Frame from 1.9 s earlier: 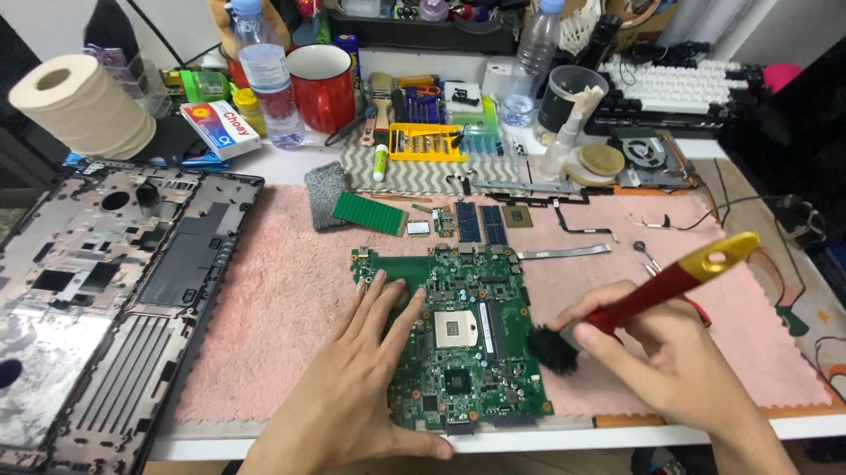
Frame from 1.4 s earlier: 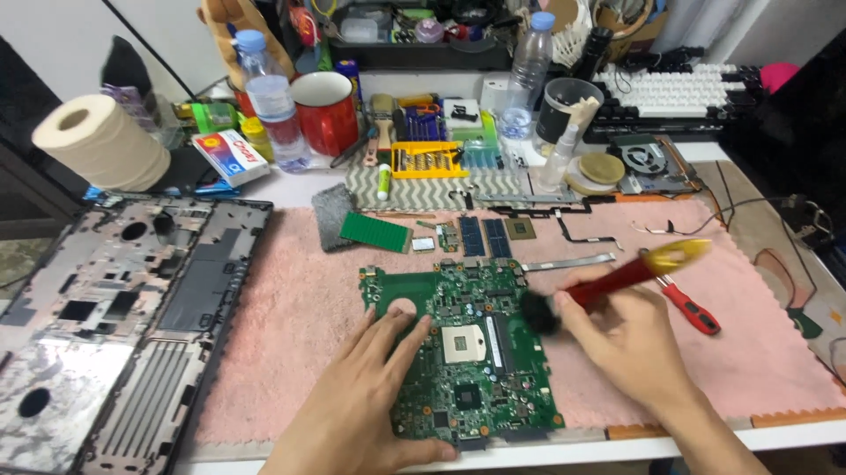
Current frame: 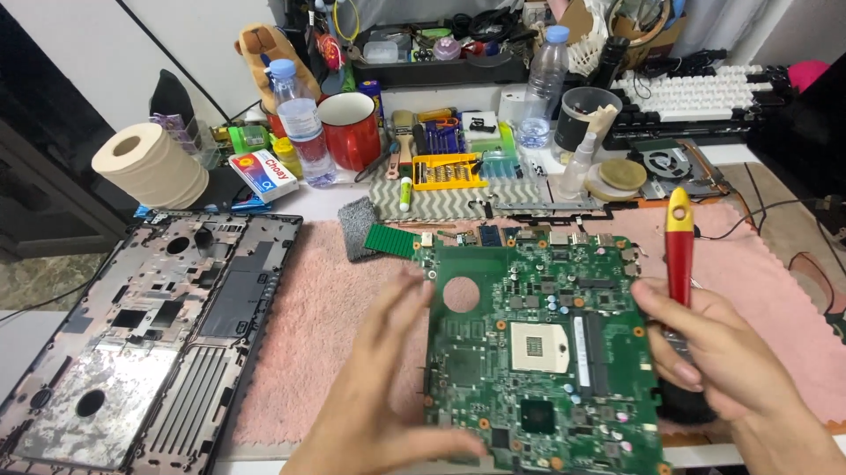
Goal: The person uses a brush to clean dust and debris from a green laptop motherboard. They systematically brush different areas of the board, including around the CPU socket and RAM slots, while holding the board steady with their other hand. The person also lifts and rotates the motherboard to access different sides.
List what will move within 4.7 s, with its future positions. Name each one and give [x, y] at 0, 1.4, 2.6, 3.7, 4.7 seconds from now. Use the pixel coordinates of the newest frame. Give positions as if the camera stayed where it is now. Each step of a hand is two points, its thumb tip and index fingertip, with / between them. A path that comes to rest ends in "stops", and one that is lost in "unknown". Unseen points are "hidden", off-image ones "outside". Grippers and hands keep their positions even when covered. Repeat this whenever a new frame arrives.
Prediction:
green laptop motherboard: [535, 354] [519, 363] [506, 353] [523, 383] [514, 372]
brush with red and yellow handle: [679, 303] [545, 271] [550, 408] [621, 324] [437, 301]
left hand: [479, 443]/[430, 282] [397, 287]/[452, 288] [385, 288]/[445, 269] [410, 295]/[445, 276] [398, 396]/[414, 380]
right hand: [632, 292]/[626, 308] [493, 288]/[473, 272] [493, 426]/[464, 400] [566, 360]/[539, 345] [431, 316]/[415, 303]

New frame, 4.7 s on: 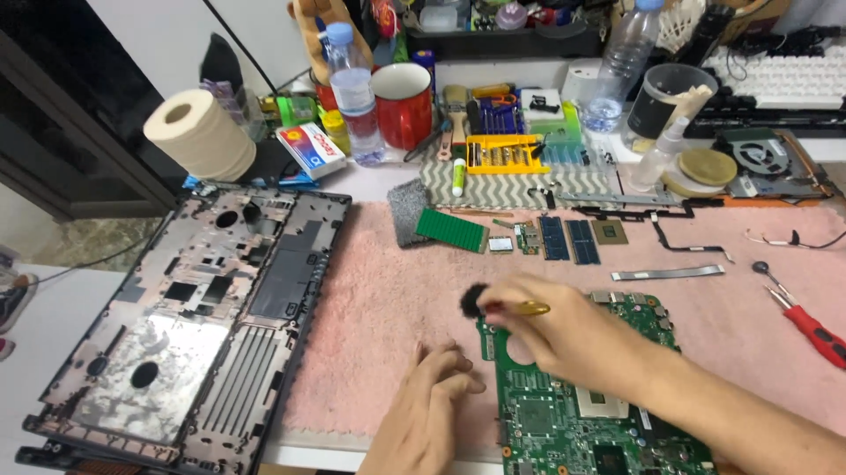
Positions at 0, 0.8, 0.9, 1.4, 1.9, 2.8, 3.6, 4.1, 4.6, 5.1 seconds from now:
brush with red and yellow handle: [505, 306] [518, 304] [518, 315] [560, 394] outside [620, 397] [602, 443] outside [624, 287] [633, 289]
left hand: [458, 406]/[473, 388] [478, 430]/[474, 387] [506, 473]/[479, 388] outside/[484, 407] outside/[493, 402] outside/[509, 399] outside/[512, 401] outside/[518, 402] outside/[506, 410] outside/[505, 409]
right hand: [497, 322]/[480, 306] [508, 331]/[497, 321] [511, 342]/[500, 333] [539, 412]/[518, 398] outside/[516, 474] [577, 423]/[551, 411] [581, 465]/[562, 451] outside [595, 310]/[575, 302] [604, 321]/[583, 310]

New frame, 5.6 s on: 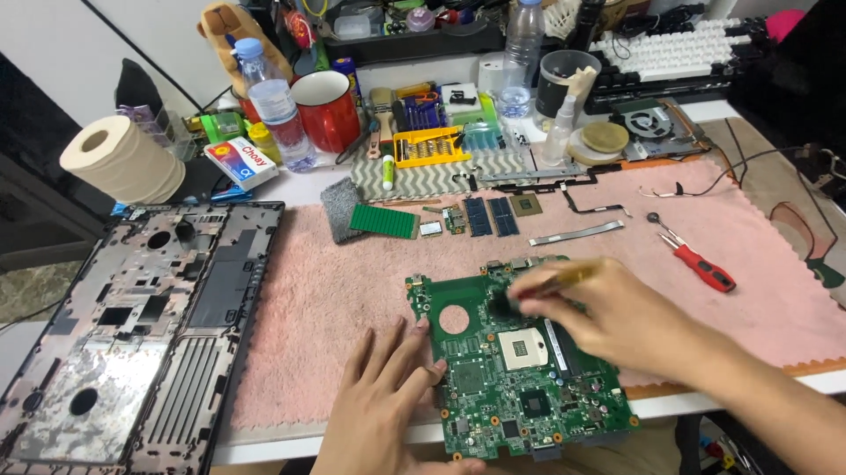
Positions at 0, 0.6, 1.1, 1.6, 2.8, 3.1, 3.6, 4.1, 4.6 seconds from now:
brush with red and yellow handle: [542, 288] [550, 347] [591, 416] [591, 437] [585, 395] [597, 411] [585, 243] [573, 240] [560, 233]
left hand: [481, 469]/[443, 373] [484, 469]/[445, 372] [484, 472]/[444, 374] [485, 470]/[445, 372] [453, 434]/[437, 379] [453, 431]/[432, 385] [534, 437]/[514, 339] [565, 474]/[525, 327] [566, 473]/[524, 327]
right hand: [524, 311]/[503, 298] [547, 371]/[523, 367] [571, 438]/[552, 436] [572, 449]/[559, 449] [568, 421]/[544, 408] [572, 432]/[559, 430] [564, 252]/[548, 245] [559, 261]/[543, 262] [555, 259]/[543, 269]

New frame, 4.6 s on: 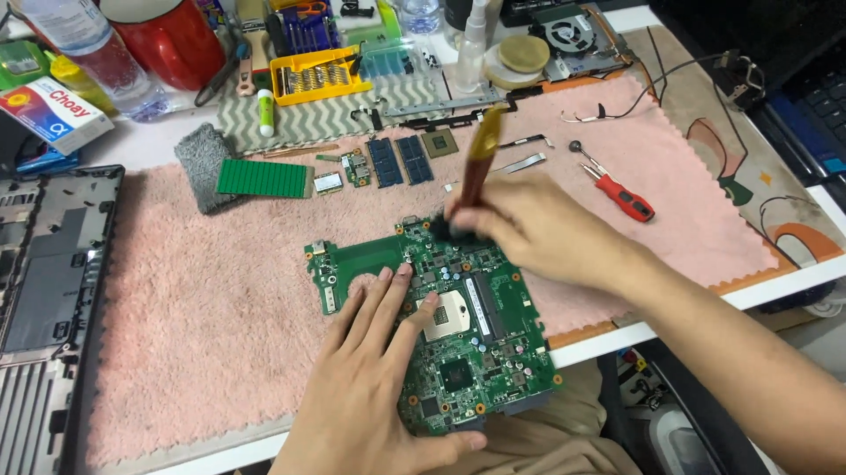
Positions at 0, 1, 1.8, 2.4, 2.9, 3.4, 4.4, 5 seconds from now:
green laptop motherboard: [434, 321] [434, 331] [431, 329] [425, 340] [424, 342] [430, 337] stops
brush with red and yellow handle: [473, 178] [524, 279] [516, 286] [600, 374] [559, 351] [605, 259] [512, 246] [560, 287]
left hand: [487, 448]/[437, 295] [464, 440]/[436, 302] [477, 454]/[435, 297] [470, 464]/[434, 299] outside/[431, 302] [473, 459]/[436, 299] [466, 438]/[435, 303] [477, 451]/[436, 300]
right hand: [468, 211]/[458, 222] [510, 312]/[484, 310] [512, 318]/[499, 315] [539, 377]/[511, 368] [535, 382]/[516, 370] [568, 299]/[541, 284] [506, 263]/[490, 264] [534, 321]/[523, 332]

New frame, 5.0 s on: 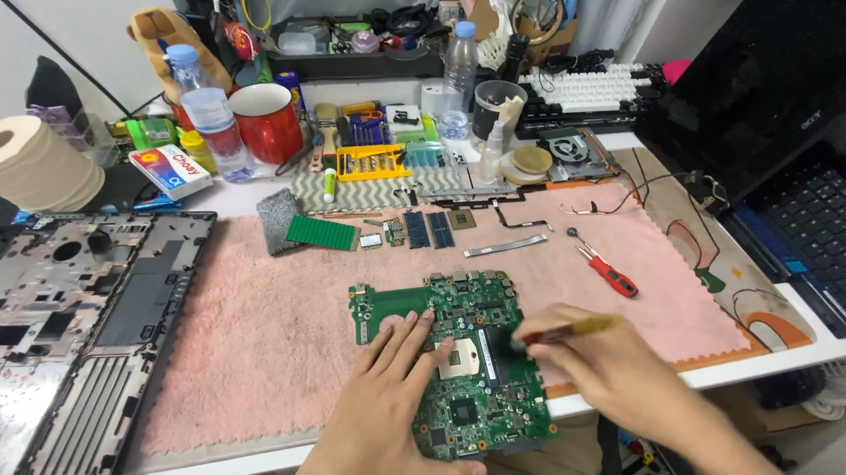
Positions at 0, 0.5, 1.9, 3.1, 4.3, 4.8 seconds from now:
green laptop motherboard: [449, 363] [450, 364] [455, 361] [452, 350] [398, 294] [372, 223]
brush with red and yellow handle: [555, 334] [578, 414] [489, 242] [610, 219] [690, 426] [545, 464]
left hand: [481, 472]/[454, 338] [483, 472]/[456, 341] [467, 444]/[456, 339] [441, 389]/[424, 329] [388, 326]/[391, 291] [374, 334]/[328, 233]
right hand: [533, 358]/[525, 373] [564, 418]/[544, 425] [481, 262]/[472, 268] [592, 229]/[579, 246] [656, 433]/[659, 451] outside

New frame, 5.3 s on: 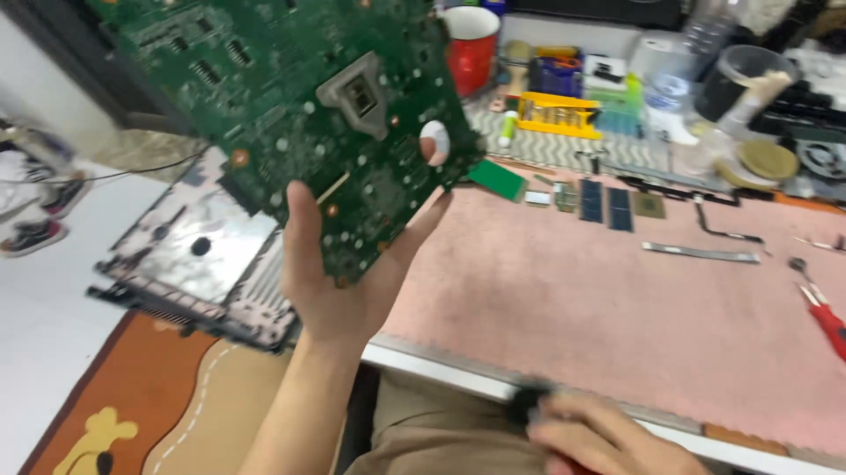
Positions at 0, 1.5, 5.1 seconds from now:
green laptop motherboard: [311, 112] [584, 260] [597, 294]
brush with red and yellow handle: [555, 442] outside [656, 157]
left hand: [295, 187]/[374, 120] [680, 168]/[644, 135] unknown
right hand: [558, 456]/[532, 441] outside [611, 171]/[596, 179]

